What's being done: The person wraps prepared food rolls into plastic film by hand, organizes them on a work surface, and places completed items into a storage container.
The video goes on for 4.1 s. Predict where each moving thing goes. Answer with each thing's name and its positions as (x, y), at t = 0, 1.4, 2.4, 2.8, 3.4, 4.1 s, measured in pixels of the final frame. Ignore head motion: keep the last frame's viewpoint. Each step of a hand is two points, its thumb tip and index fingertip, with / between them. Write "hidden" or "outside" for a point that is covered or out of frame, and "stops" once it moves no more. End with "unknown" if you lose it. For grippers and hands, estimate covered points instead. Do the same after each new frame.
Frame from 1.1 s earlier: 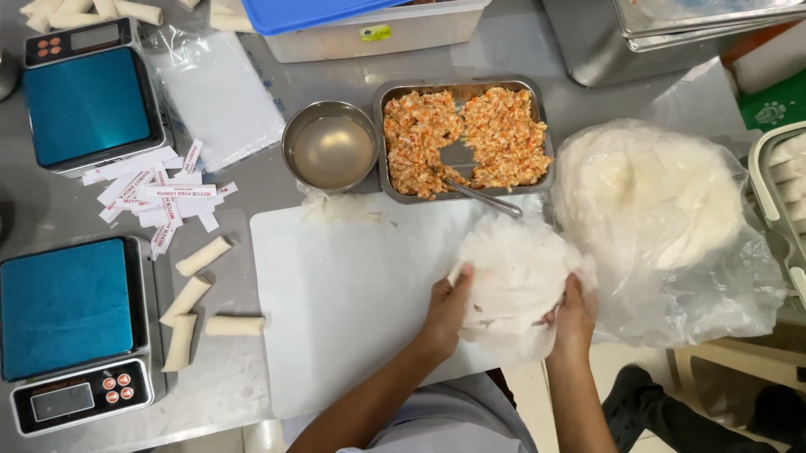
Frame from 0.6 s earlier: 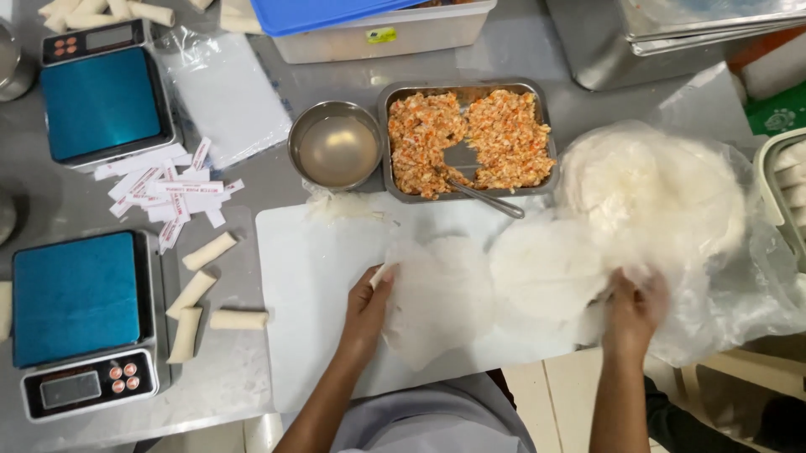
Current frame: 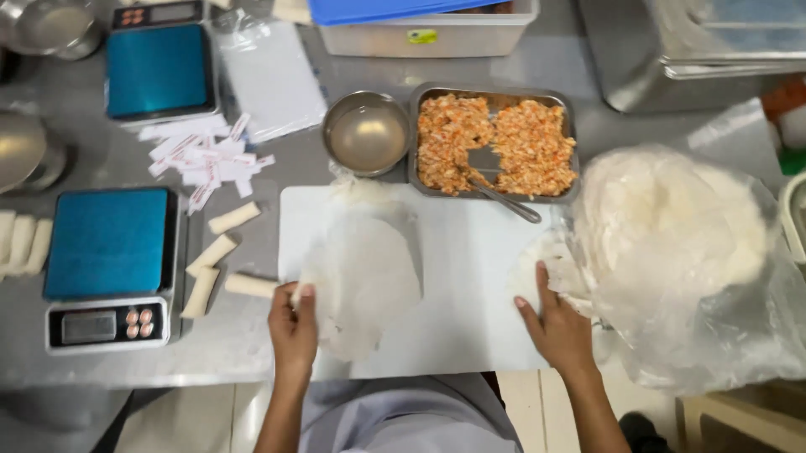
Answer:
small stack of white round wrappers: (554, 277) (505, 291) stops
metal fork: (505, 201) (505, 201) (505, 201) (526, 167) (503, 182) (396, 330)
left hand: (312, 290)/(314, 294) (380, 345)/(371, 338) (381, 315)/(341, 271) (382, 314)/(341, 268) (379, 314)/(348, 275) (369, 367)/(331, 302)
right hand: (518, 303)/(540, 265) (354, 176)/(369, 154) (432, 232)/(434, 212) (553, 168)/(559, 182) (524, 188)/(522, 187) (421, 326)/(435, 328)

